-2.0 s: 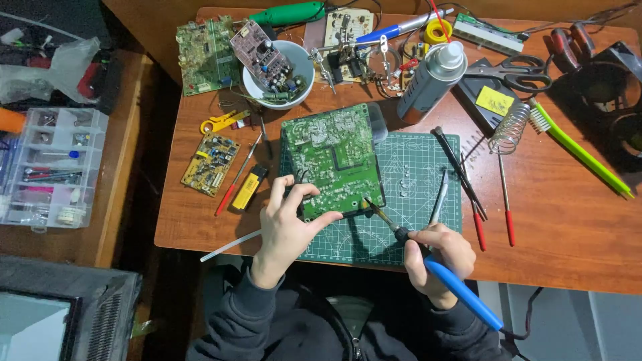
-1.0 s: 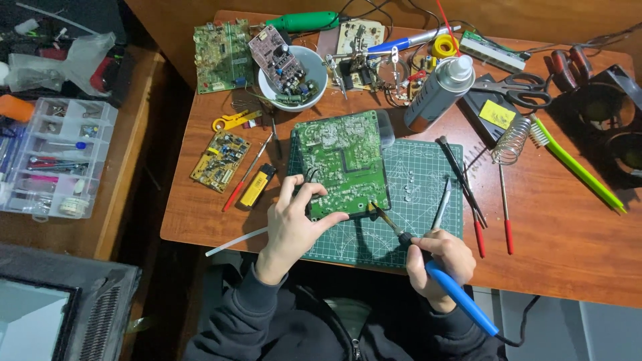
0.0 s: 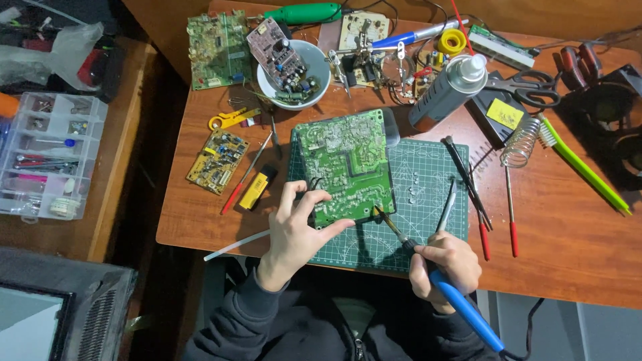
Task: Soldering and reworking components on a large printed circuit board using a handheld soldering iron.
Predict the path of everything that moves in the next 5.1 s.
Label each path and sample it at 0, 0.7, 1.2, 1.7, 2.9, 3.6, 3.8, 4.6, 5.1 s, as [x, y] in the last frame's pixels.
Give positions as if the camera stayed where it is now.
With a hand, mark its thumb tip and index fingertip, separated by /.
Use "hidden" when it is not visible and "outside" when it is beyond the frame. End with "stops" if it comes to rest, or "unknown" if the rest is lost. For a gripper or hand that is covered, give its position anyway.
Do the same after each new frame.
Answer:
blue-handled soldering iron: [445, 287] [446, 288] [449, 292] [448, 291] [454, 290] [456, 289] [459, 291] [460, 294] [451, 290]
right hand: [417, 252]/[419, 257] [418, 253]/[421, 259] [420, 257]/[422, 260] [417, 255]/[420, 261] [425, 253]/[425, 255] [427, 252]/[427, 255] [432, 254]/[431, 257] [434, 257]/[432, 261] [423, 253]/[425, 260]

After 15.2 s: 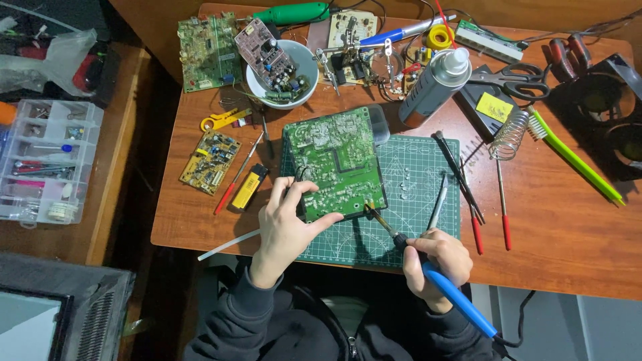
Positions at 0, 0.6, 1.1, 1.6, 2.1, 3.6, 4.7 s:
blue-handled soldering iron: [437, 279] [442, 283] [442, 282] [441, 282] [439, 281] [445, 285] [453, 288]
right hand: [409, 244]/[411, 249] [415, 246]/[418, 253] [416, 246]/[418, 251] [416, 244]/[417, 250] [414, 246]/[415, 252] [421, 248]/[421, 253] [429, 251]/[427, 255]

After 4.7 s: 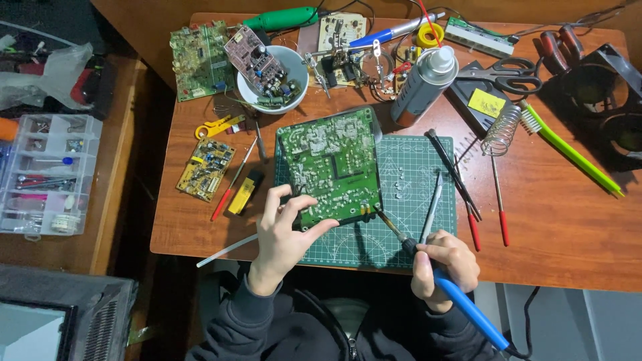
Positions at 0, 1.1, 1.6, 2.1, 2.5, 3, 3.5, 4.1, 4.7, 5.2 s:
right hand: [423, 250]/[422, 254] [413, 243]/[414, 247] [416, 243]/[414, 247] [413, 244]/[413, 249] [410, 246]/[412, 250] [408, 248]/[411, 253] stops

